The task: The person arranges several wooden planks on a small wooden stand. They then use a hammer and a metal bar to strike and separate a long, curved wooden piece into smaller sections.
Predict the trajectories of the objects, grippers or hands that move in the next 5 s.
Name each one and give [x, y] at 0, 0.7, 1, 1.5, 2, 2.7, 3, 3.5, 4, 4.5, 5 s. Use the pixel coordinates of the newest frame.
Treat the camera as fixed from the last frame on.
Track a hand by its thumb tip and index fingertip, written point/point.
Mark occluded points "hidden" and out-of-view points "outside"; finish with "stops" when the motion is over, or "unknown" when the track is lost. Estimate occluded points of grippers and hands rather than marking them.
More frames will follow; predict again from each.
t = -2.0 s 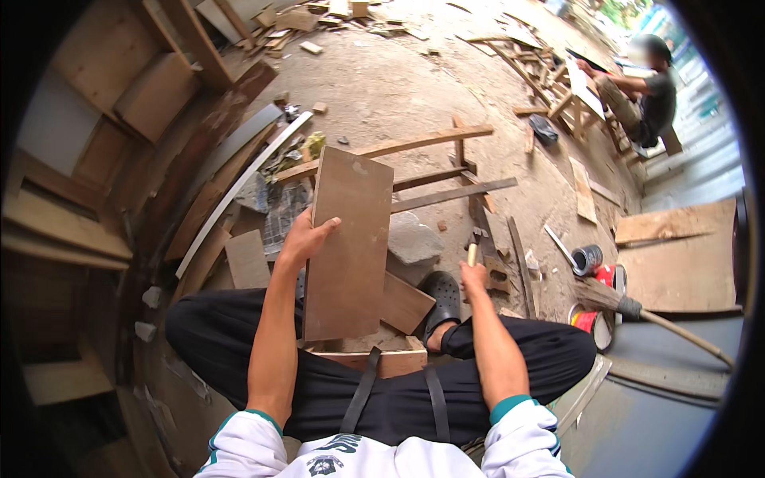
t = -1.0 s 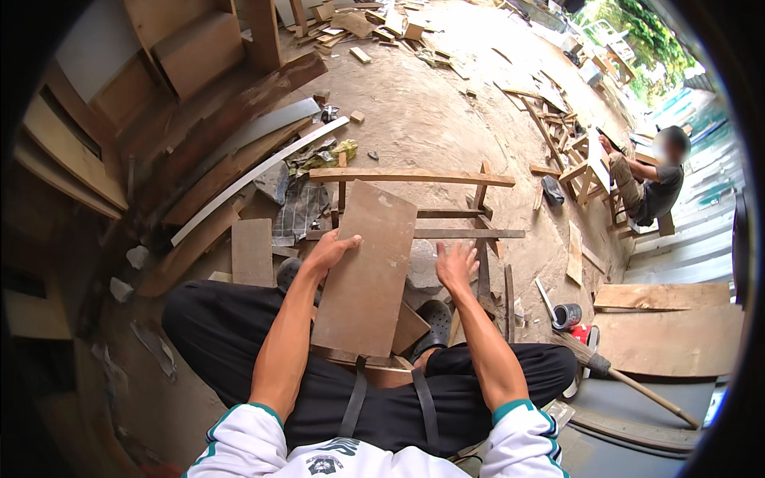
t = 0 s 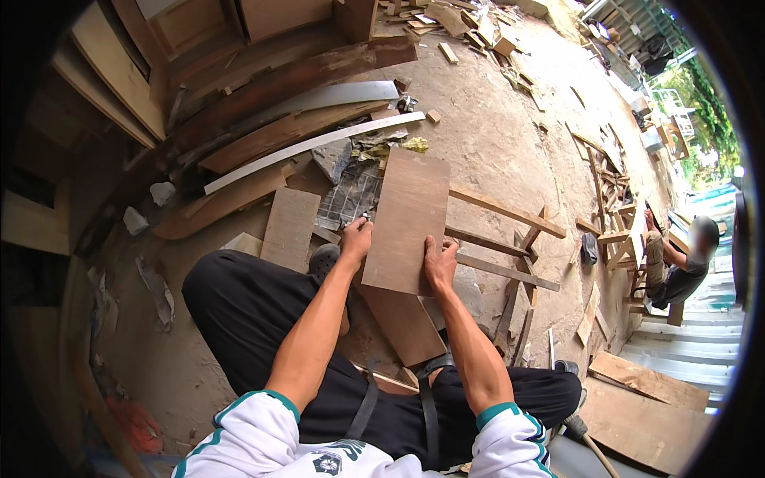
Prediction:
light tan plywood plank: [403, 324] [403, 324] [403, 324] [403, 324] [403, 324] [423, 322] [494, 340] [473, 246] [460, 240] [466, 242] [468, 234]
left hand: [372, 223]/[368, 222] [375, 229]/[359, 225] [370, 227]/[363, 227] [369, 225]/[363, 225] [365, 226]/[365, 223] [365, 231]/[355, 222] [372, 228]/[363, 198] [420, 259]/[410, 214] stops
right hand: [431, 236]/[444, 245] [409, 258]/[433, 241] [408, 268]/[419, 254] [408, 268]/[421, 252] [413, 313]/[425, 309] [443, 327]/[447, 315] [523, 339]/[527, 327] [491, 263]/[495, 262] [475, 258]/[493, 259] [442, 313]/[460, 280] [445, 307]/[462, 274]

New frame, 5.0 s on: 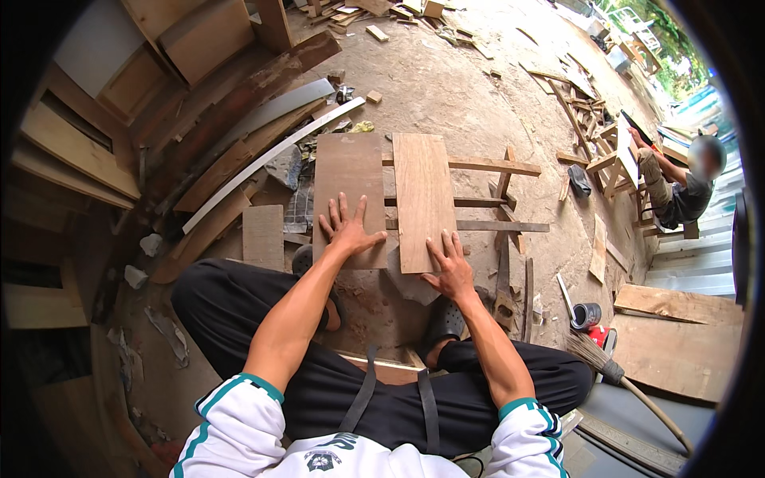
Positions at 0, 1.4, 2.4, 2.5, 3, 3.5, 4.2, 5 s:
greyish plywood plank: [263, 238] [263, 238] [263, 238] [263, 238] [269, 253] [247, 228] [390, 191] [488, 237]
right hand: [425, 278]/[430, 240] [427, 247]/[446, 228] [403, 226]/[417, 210] [393, 223]/[408, 203] [387, 221]/[401, 197] [379, 211]/[391, 193] [365, 234]/[376, 184] [462, 306]/[483, 276]

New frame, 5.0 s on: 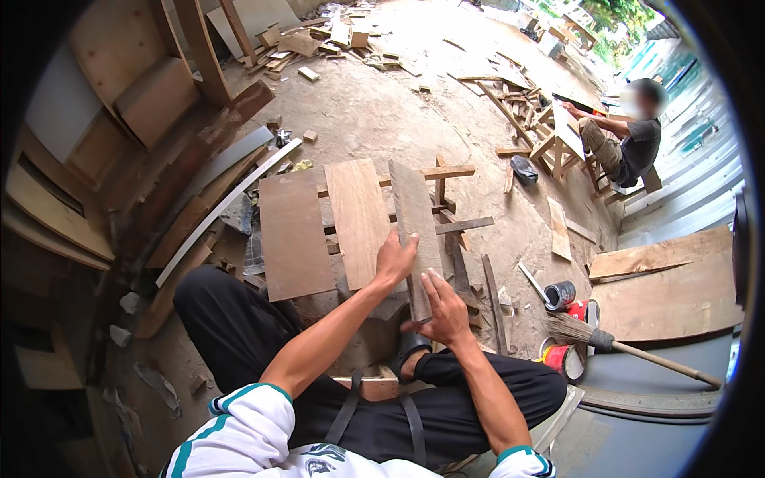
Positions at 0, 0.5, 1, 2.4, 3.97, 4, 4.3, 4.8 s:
greyish plywood plank: [417, 239] [428, 213] [419, 220] [420, 214] stops
left hand: [416, 234]/[403, 227] [384, 254]/[360, 217] [381, 269]/[356, 225] [377, 263]/[355, 224] [350, 255]/[337, 226] stops
right hand: [410, 310]/[424, 277] [442, 250]/[442, 247] [438, 254]/[433, 251] [434, 256]/[425, 260] [434, 257]/[435, 262] stops

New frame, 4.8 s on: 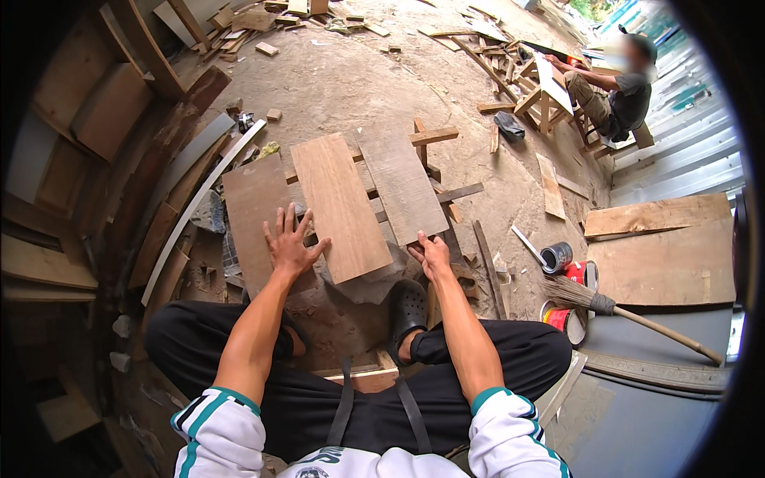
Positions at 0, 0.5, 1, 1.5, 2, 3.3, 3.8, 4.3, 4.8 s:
right hand: [420, 230]/[421, 236] [419, 229]/[419, 234] [419, 232]/[425, 233] [417, 232]/[445, 229] [418, 233]/[445, 229] [390, 212]/[414, 180] [392, 211]/[411, 185] [358, 259]/[375, 227] [355, 263]/[373, 226]

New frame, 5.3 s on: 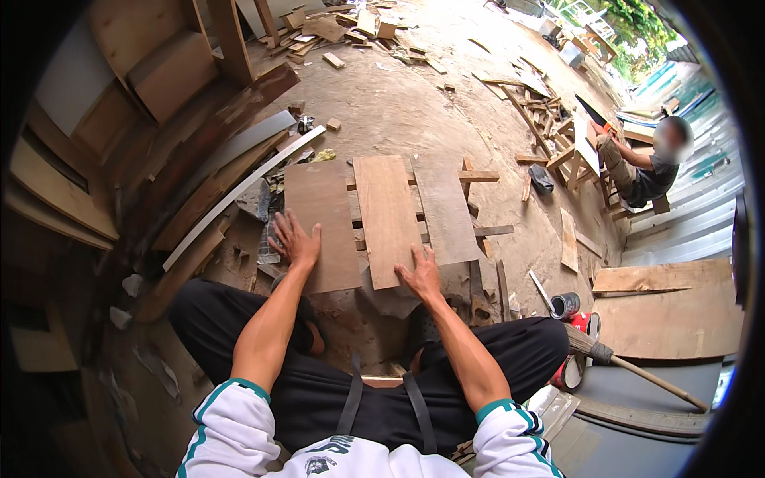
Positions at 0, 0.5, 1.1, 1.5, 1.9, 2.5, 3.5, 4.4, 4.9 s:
left hand: [322, 227]/[287, 210] [368, 255]/[343, 216] [367, 258]/[342, 216] [365, 261]/[354, 206] [362, 261]/[349, 207] [361, 258]/[351, 204] [285, 300]/[269, 288] [200, 281]/[199, 281] [135, 416]/[135, 417]
right hand: [398, 267]/[414, 244] [381, 256]/[391, 232] [412, 224]/[422, 205] [426, 232]/[436, 211] [426, 233]/[434, 211] [426, 233]/[435, 211] [323, 248]/[332, 246] [215, 275]/[221, 270] [142, 399]/[146, 391]

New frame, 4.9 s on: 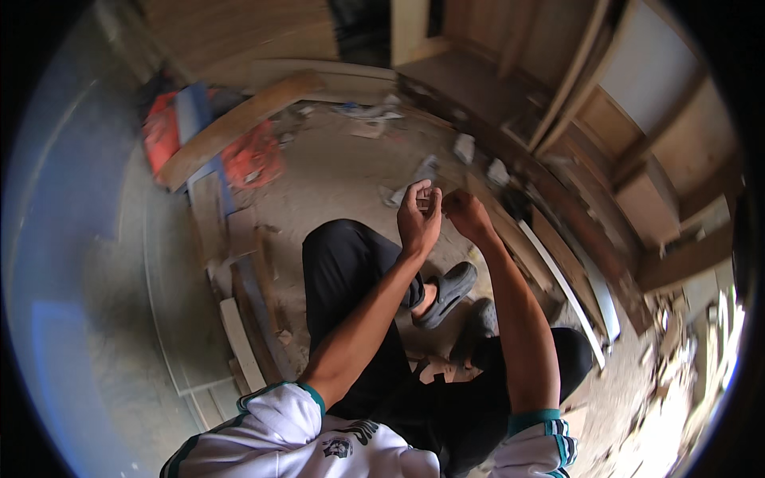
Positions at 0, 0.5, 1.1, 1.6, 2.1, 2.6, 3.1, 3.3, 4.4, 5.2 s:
long brown wooden board: [233, 124] [233, 124] [233, 124] [233, 124] [233, 124] [225, 143] [226, 147] [227, 138] [229, 129] [222, 121]
left hand: [438, 191]/[429, 184] [353, 227]/[347, 220] [377, 224]/[376, 225] [261, 242]/[281, 255] [240, 178]/[250, 192] [284, 122]/[291, 130] [263, 127]/[273, 133] [246, 119]/[258, 131] [237, 124]/[251, 133] [275, 123]/[284, 127]
right hand: [445, 200]/[447, 203] [395, 231]/[399, 225] [403, 273]/[406, 274] [376, 219]/[390, 224] [285, 113]/[294, 114] [267, 107]/[259, 103] [264, 115]/[262, 112] [268, 109]/[258, 114] [264, 102]/[262, 102] [254, 111]/[254, 112]

